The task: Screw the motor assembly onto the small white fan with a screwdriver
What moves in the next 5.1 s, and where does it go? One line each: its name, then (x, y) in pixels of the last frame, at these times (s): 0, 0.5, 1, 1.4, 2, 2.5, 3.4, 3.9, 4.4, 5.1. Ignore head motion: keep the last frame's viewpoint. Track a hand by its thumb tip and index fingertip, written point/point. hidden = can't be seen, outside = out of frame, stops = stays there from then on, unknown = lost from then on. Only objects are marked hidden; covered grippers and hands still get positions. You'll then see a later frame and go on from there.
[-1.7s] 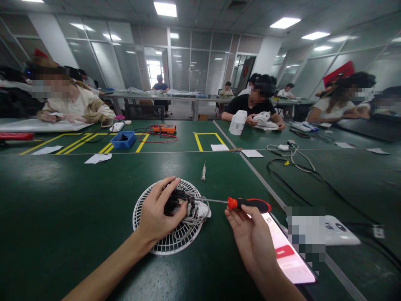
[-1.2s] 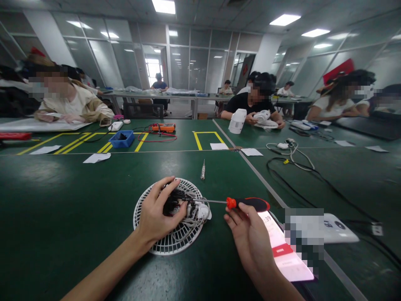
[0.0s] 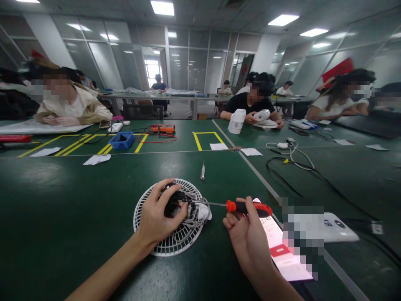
right hand: (243, 196)/(240, 201) (240, 196)/(241, 202) (241, 197)/(240, 195) (238, 199)/(243, 195) (236, 196)/(240, 207) (237, 203)/(239, 203) (232, 196)/(231, 204) (232, 197)/(232, 201) (233, 195)/(232, 201) (232, 201)/(237, 198)

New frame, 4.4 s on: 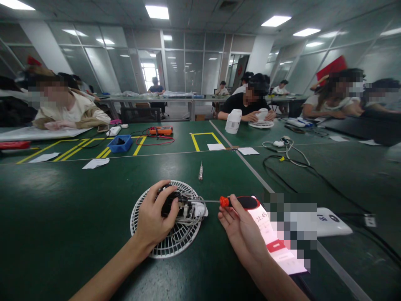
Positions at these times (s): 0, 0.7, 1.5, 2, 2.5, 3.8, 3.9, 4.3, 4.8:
left hand: (174, 199)/(175, 188) (175, 200)/(173, 189) (177, 203)/(173, 190) (177, 203)/(174, 187) (175, 207)/(174, 188) (173, 213)/(178, 202) (174, 213)/(179, 202) (174, 214)/(184, 203) (174, 214)/(183, 204)
right hand: (230, 194)/(229, 199) (228, 199)/(233, 196) (229, 196)/(233, 194) (230, 196)/(234, 194) (229, 198)/(232, 193) (230, 197)/(236, 192) stops

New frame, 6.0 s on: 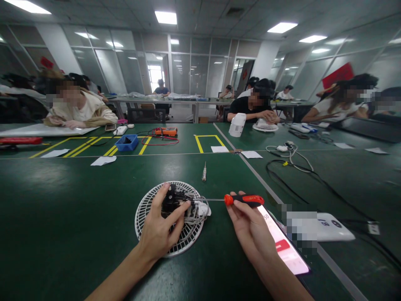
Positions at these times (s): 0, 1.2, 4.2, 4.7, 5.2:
small white fan grille with motor assembly: (171, 217) (171, 217) hidden hidden (31, 228)
red and black screwdriver: (234, 200) (235, 202) (236, 225) stops
right hand: (235, 197)/(243, 194) (235, 198)/(244, 194) (269, 219)/(265, 198) (274, 224)/(262, 204) (265, 209)/(265, 210)

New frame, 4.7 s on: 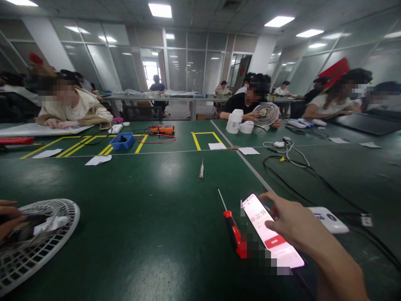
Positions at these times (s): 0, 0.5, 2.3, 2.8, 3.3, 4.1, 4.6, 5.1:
small white fan grille with motor assembly: hidden (19, 231) hidden (154, 201) (169, 202) stops
red and black screwdriver: (230, 221) (230, 221) (207, 209) (208, 206) (213, 214) (203, 219) stops
right hand: (271, 219)/(258, 200) (262, 205)/(262, 205) (201, 227)/(188, 212) (205, 222)/(194, 209) (214, 218)/(204, 200) (204, 233)/(190, 220) (200, 241)/(186, 228) (250, 216)/(255, 176)

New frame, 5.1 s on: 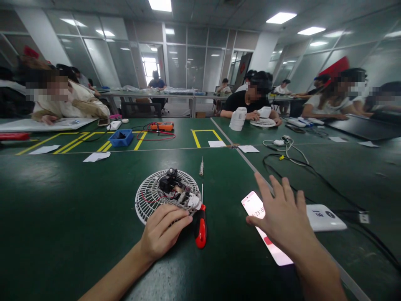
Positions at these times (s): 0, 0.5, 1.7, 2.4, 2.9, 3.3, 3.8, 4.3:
right hand: (250, 213)/(256, 173) (266, 219)/(258, 195) (260, 208)/(264, 215) (254, 207)/(263, 213) (256, 208)/(261, 211) (261, 218)/(264, 213) (254, 206)/(264, 206) (192, 238)/(194, 231)

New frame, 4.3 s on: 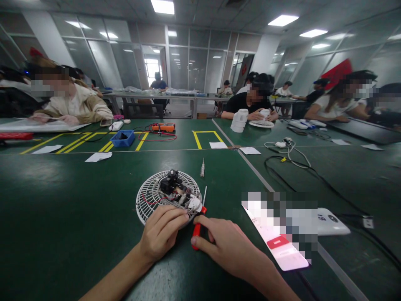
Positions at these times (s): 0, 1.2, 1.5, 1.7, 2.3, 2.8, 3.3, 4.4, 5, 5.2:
red and black screwdriver: (201, 217) (206, 212) (204, 210) (200, 209) (201, 210) (199, 209) (200, 210) (200, 213) stops
left hand: (179, 220)/(188, 217) (160, 191)/(157, 189) (157, 189)/(152, 184) (156, 191)/(150, 179) (151, 190)/(147, 175) (150, 189)/(147, 177) (150, 188)/(147, 178) (151, 190)/(147, 179) (151, 189)/(146, 179) (155, 189)/(150, 179)
right hand: (192, 241)/(195, 234) (216, 208)/(217, 213) (213, 207)/(208, 210) (210, 210)/(206, 209) (213, 210)/(208, 210) (209, 215)/(205, 210) (210, 216)/(206, 208) (211, 213)/(205, 218) (205, 224)/(203, 215) (208, 219)/(203, 216)

